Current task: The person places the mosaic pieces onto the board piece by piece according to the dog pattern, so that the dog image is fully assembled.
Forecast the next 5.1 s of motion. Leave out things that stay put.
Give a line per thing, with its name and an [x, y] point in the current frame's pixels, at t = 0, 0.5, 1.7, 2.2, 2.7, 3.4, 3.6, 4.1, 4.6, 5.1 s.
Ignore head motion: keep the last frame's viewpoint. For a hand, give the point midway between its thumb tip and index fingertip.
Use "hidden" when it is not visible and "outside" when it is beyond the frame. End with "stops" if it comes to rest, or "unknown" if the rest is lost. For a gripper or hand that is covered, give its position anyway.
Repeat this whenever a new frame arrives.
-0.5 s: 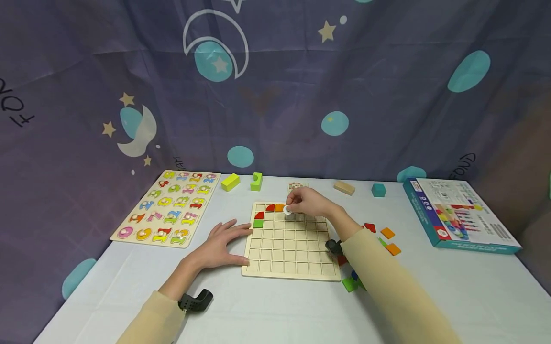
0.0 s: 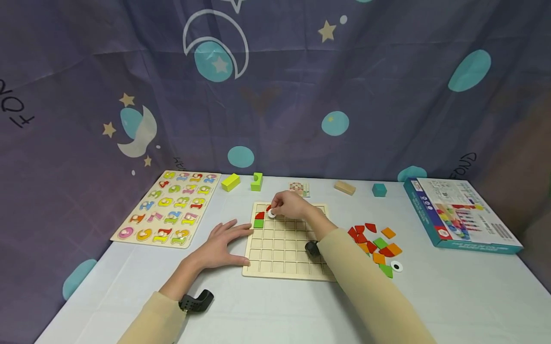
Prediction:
white eye tile: [397, 267] [397, 267] [397, 267] [397, 267] [397, 267] [399, 267] [396, 258] [347, 228] [302, 213] [290, 214]
right hand: [279, 212] [277, 215] [313, 209] [356, 224] [390, 253] [404, 269] [400, 258] [353, 227] [310, 212] [296, 211]

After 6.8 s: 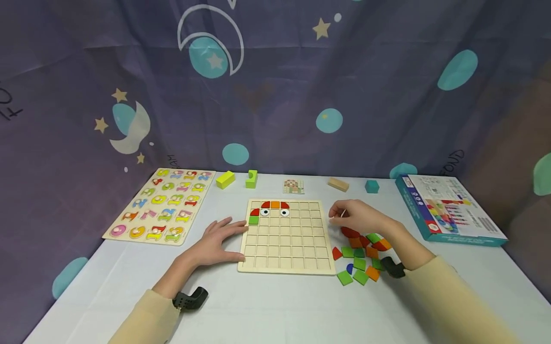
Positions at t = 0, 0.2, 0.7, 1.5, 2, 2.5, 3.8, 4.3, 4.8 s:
red triangle tile: [345, 226] [345, 226] [345, 226] [345, 226] [345, 226] [345, 226] [320, 218] [290, 210] [275, 211]
right hand: [338, 222] [346, 228] [351, 240] [364, 239] [368, 232] [353, 226] [326, 215] [296, 207] [281, 210]

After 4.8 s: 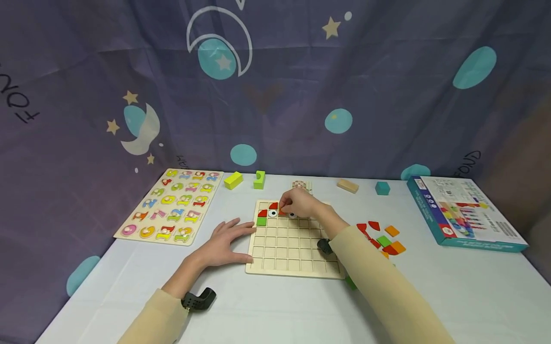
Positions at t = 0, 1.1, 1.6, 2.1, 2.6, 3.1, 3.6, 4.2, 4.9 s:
red quarter-circle tile: [362, 226] [362, 226] [362, 226] [362, 226] [362, 226] [362, 226] [356, 221] [321, 217] [300, 220]
right hand: [289, 211] [290, 211] [315, 204] [351, 214] [368, 223] [367, 230] [360, 223] [326, 213] [305, 216]

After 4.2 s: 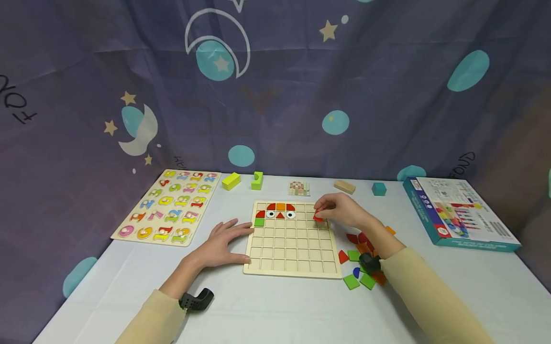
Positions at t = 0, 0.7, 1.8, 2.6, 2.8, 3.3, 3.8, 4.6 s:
red quarter-circle tile: [319, 218] [298, 221] [290, 223] stops
red quarter-circle tile: [352, 238] [352, 238] [352, 238] [352, 238] [352, 238] [351, 236] [346, 232] [309, 226]
right hand: [324, 213] [302, 217] [299, 220] [343, 226] [352, 231] [358, 241] [352, 235] [315, 226]

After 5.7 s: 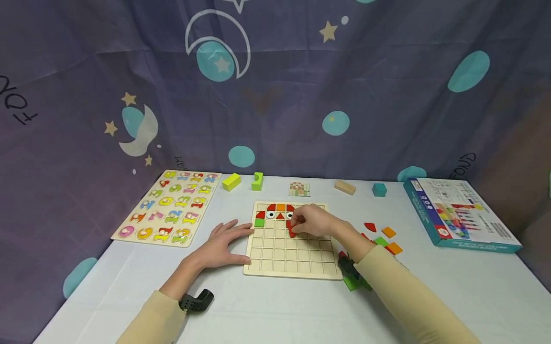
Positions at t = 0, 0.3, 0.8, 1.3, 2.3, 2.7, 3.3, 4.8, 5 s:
red quarter-circle tile: [370, 226] [370, 226] [370, 226] [370, 226] [370, 226] [370, 226] [369, 223] [280, 218] [273, 218]
right hand: [300, 231] [300, 233] [301, 234] [300, 233] [364, 221] [377, 224] [374, 228] [287, 216] [282, 217]

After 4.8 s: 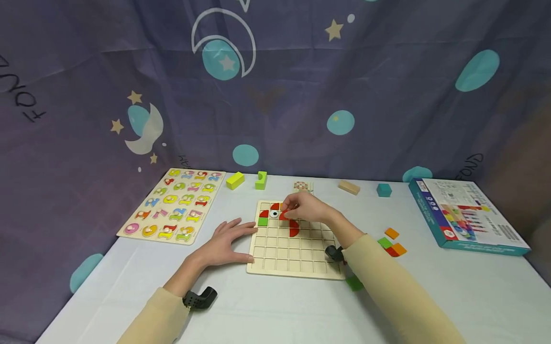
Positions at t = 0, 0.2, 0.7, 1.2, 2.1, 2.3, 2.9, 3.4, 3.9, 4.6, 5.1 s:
red quarter-circle tile: [284, 217] [277, 217] [273, 221] stops
red quarter-circle tile: [368, 239] [368, 239] [368, 239] [368, 239] [368, 239] [368, 239] [368, 239] [367, 238] [366, 238] [355, 227] [317, 219]
right hand: [291, 216] [286, 217] [281, 221] [281, 222] [301, 212] [308, 212] [338, 228] [360, 236] [374, 240] [361, 231] [324, 221]

